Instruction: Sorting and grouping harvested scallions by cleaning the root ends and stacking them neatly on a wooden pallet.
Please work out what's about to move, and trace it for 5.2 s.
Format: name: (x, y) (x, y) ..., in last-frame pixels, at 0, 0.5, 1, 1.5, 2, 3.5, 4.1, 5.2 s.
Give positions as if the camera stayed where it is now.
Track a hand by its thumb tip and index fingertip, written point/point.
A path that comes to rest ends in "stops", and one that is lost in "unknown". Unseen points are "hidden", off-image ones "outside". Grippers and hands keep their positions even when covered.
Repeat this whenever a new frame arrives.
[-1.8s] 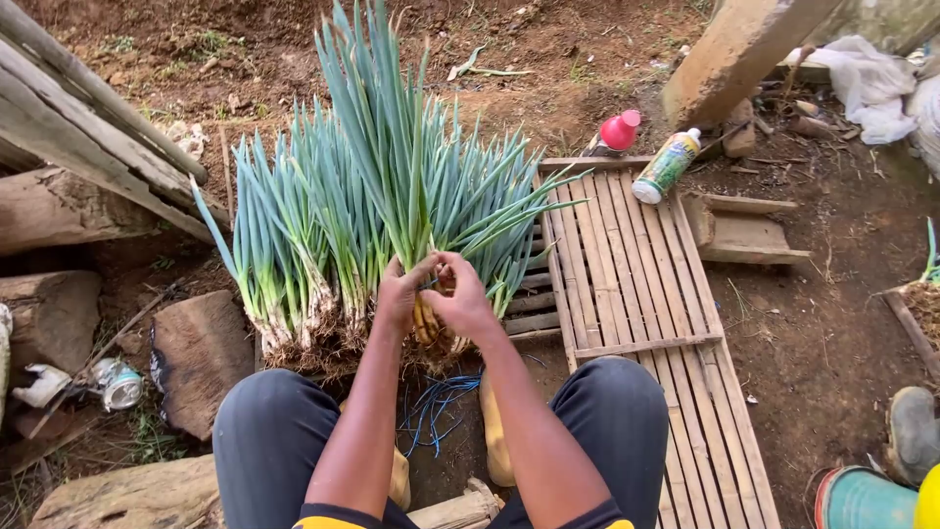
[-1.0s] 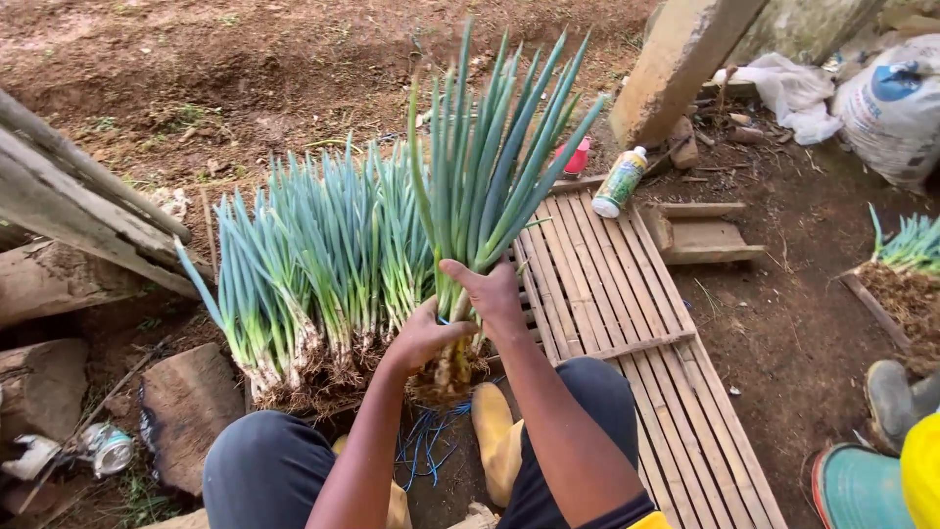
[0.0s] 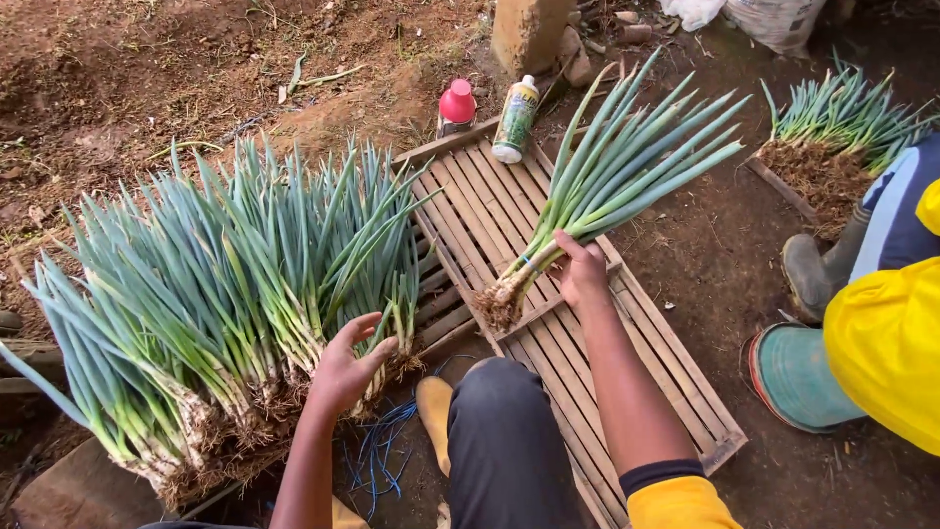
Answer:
scallion bundle tied with blue string: (587, 203) (535, 203) (494, 206) (486, 213) (579, 247) (566, 253) (561, 259) (533, 263)
left hand: (399, 341)/(380, 315) (396, 339)/(382, 323) (389, 340)/(371, 324) (389, 323)/(371, 306) (392, 325)/(378, 310) (379, 336)/(364, 322) (481, 319)/(464, 289) (148, 357)/(152, 353)
right hand: (559, 238)/(577, 236) (530, 235)/(533, 233) (500, 220)/(513, 199) (497, 230)/(510, 208) (556, 253)/(560, 263) (531, 262)/(535, 273) (528, 267)/(539, 282) (376, 263)/(381, 265)

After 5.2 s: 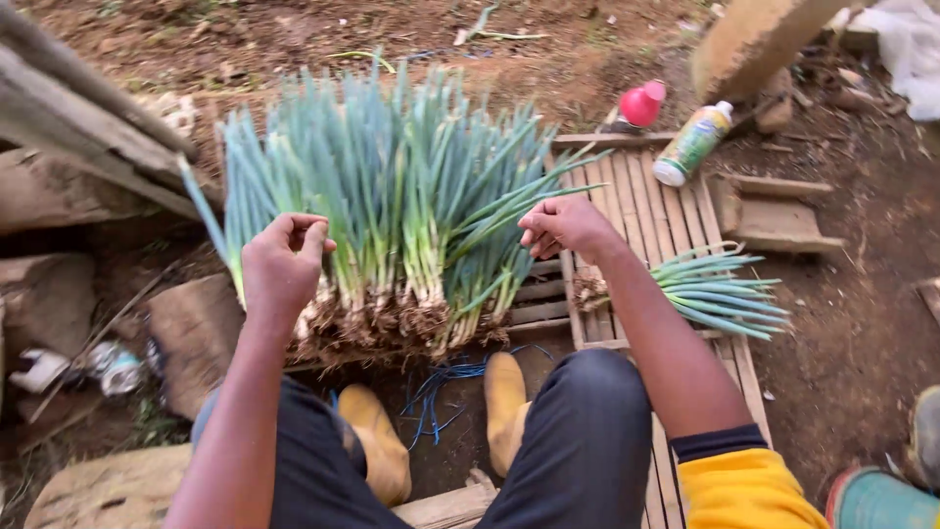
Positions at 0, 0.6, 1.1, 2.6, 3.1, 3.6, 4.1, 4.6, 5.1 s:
untied handful of scallions: hidden hidden hidden (407, 222) (408, 222) (409, 213) (403, 217) (396, 217) (369, 213)
left hand: (325, 230)/(328, 228) (327, 294)/(317, 282) (362, 294)/(340, 280) (412, 265)/(392, 264) (418, 268)/(390, 263) (431, 255)/(396, 258) (417, 263)/(390, 260) (412, 275)/(391, 266) (402, 262)/(370, 250)
right hand: (523, 220)/(525, 224) (452, 268)/(457, 269) (406, 263)/(434, 252) (420, 276)/(426, 264) (420, 276)/(428, 259) (415, 283)/(413, 272) (410, 276)/(409, 257) (411, 276)/(424, 255) (441, 272)/(439, 262)

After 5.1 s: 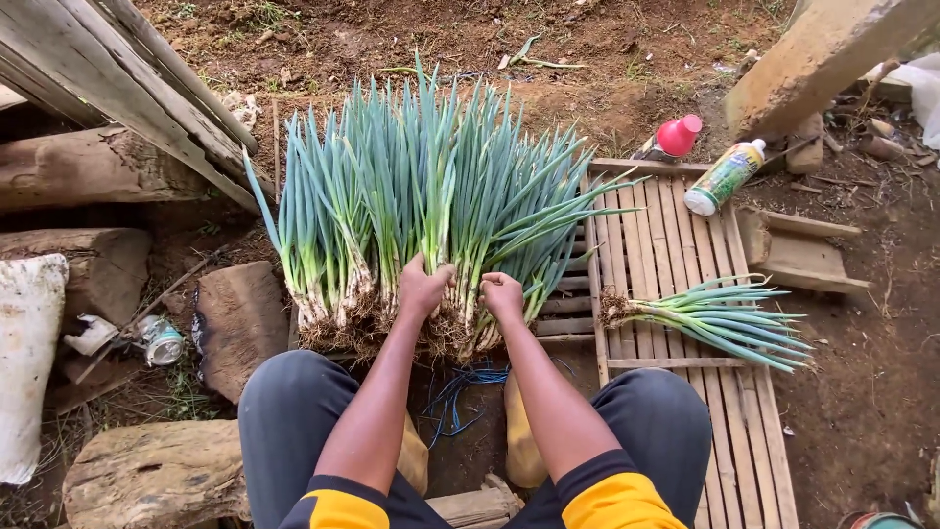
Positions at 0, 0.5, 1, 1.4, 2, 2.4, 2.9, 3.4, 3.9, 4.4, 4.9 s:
untied handful of scallions: (435, 220) (437, 196) (446, 200) (365, 182) (359, 154) (334, 144) (325, 158) (363, 163) (364, 162) (351, 161) (403, 163)
left hand: (460, 270)/(428, 255) (458, 279)/(446, 268) (470, 282)/(437, 269) (398, 213)/(404, 227) (395, 184)/(397, 192) (375, 173)/(382, 173) (370, 190)/(381, 186) (411, 208)/(412, 202) (404, 203)/(411, 196) (379, 187)/(389, 178) (424, 213)/(443, 215)
right hand: (483, 287)/(482, 277) (447, 232)/(428, 236) (424, 244)/(446, 209) (412, 268)/(415, 241) (437, 254)/(435, 246) (454, 259)/(444, 258) (449, 276)/(447, 261) (446, 285)/(441, 281) (458, 286)/(446, 283) (462, 365)/(475, 372) (439, 236)/(445, 218)

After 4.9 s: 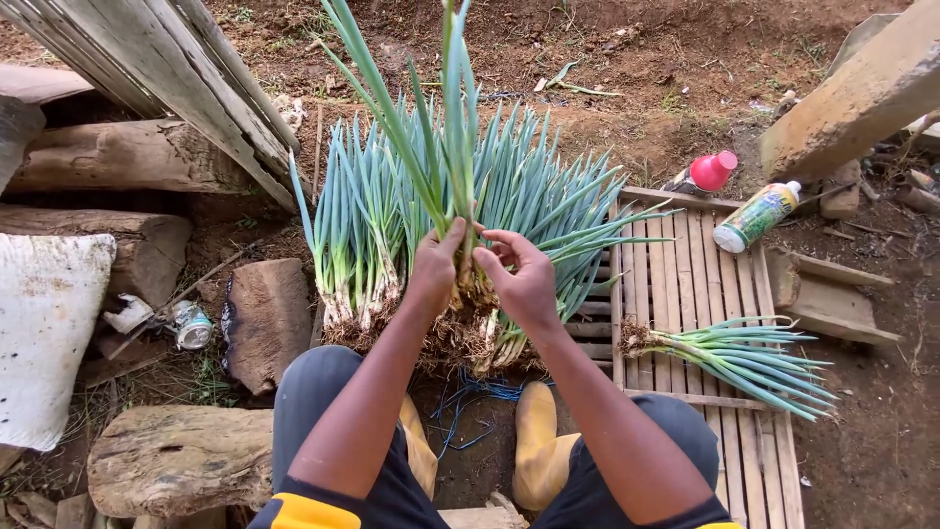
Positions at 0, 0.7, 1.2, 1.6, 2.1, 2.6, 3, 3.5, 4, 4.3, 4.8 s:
untied handful of scallions: (446, 179) (433, 184) (462, 191) (497, 182) (497, 187) (493, 199) (486, 195) (546, 190) (566, 185) stops
left hand: (461, 229)/(478, 232) (447, 210)/(462, 205) (466, 211)/(486, 221) (488, 242)/(487, 234) (494, 249)/(445, 189) (475, 238)/(478, 231) (464, 223)/(462, 226) (440, 231)/(430, 213) (516, 273)/(517, 261) (514, 275)/(512, 265) (514, 281)/(503, 269)
right hand: (475, 252)/(482, 235) (480, 277)/(478, 262) (464, 287)/(460, 271) (492, 248)/(494, 246) (493, 248)/(494, 241) (464, 275)/(475, 253) (467, 280)/(479, 253) (517, 240)/(519, 222) (518, 239)/(519, 229) (520, 234)/(519, 230) (507, 224)/(514, 231)

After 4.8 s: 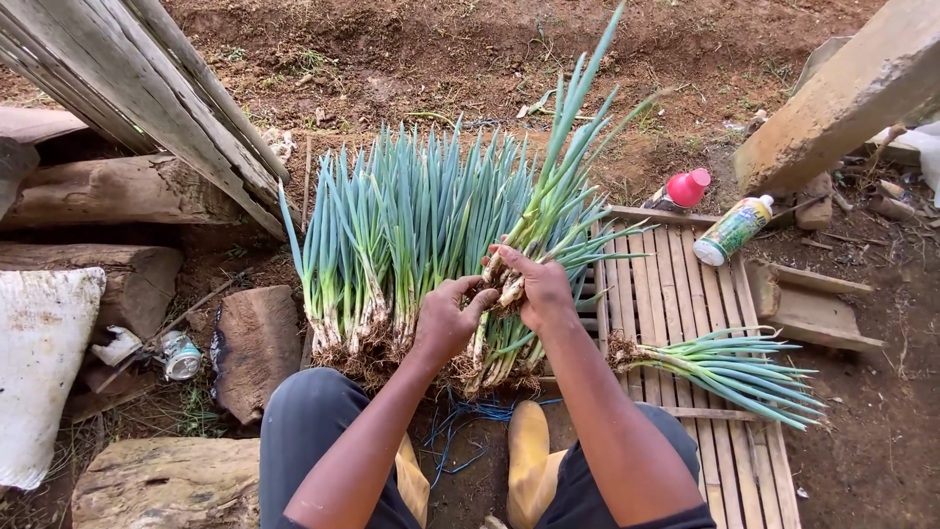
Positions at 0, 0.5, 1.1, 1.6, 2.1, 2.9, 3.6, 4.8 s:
untied handful of scallions: (546, 203) (546, 206) (558, 204) (551, 201) (562, 211) (605, 224) (585, 212) (532, 205)
left hand: (496, 296)/(485, 285) (492, 296)/(493, 285) (493, 287)/(499, 289) (491, 299)/(490, 300) (496, 293)/(492, 298) (479, 276)/(491, 282) (175, 368)/(160, 371) (445, 295)/(438, 274)
right hand: (484, 240)/(493, 248) (509, 253)/(506, 251) (514, 246)/(507, 247) (505, 258)/(503, 258) (516, 246)/(511, 248) (527, 239)/(538, 248) (534, 235)/(529, 233) (487, 255)/(490, 240)

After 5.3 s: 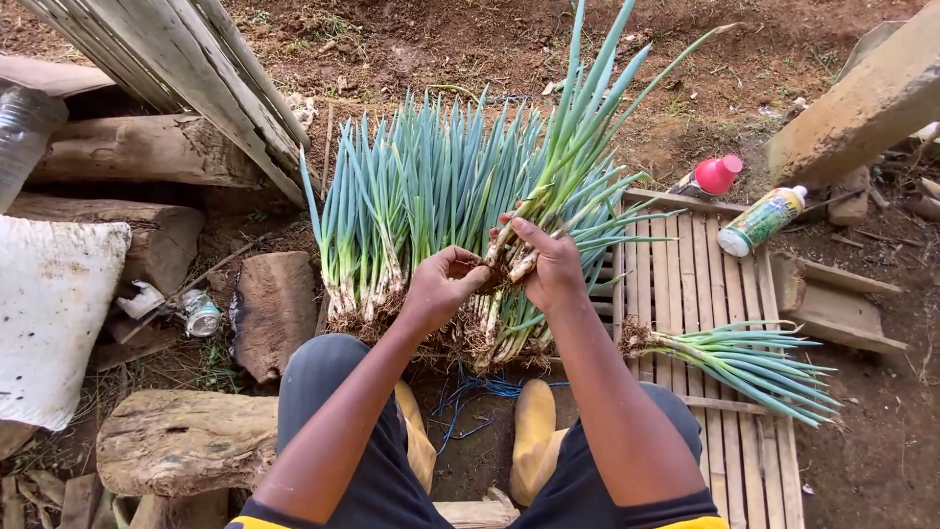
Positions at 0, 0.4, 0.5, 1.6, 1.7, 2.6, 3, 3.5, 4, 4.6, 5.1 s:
untied handful of scallions: (561, 176) (580, 197) (581, 195) (612, 198) (613, 197) (594, 202) (596, 205) (591, 207) (598, 202) (615, 185) (586, 179)
left hand: (490, 274)/(483, 264) (485, 278)/(483, 271) (482, 277)/(480, 269) (191, 314)/(178, 340) (171, 318)/(155, 316) (498, 280)/(493, 235) (496, 271)/(494, 251) (488, 262)/(486, 251) (493, 276)/(495, 266) (234, 298)/(210, 284) (188, 340)/(173, 369)
right hand: (511, 227)/(518, 209) (523, 229)/(527, 220) (524, 228)/(528, 221) (563, 207)/(570, 201) (557, 205)/(565, 197) (543, 216)/(540, 207) (545, 222)/(544, 218) (540, 223)/(543, 217) (545, 222)/(541, 217) (574, 203)/(563, 196) (547, 207)/(535, 200)

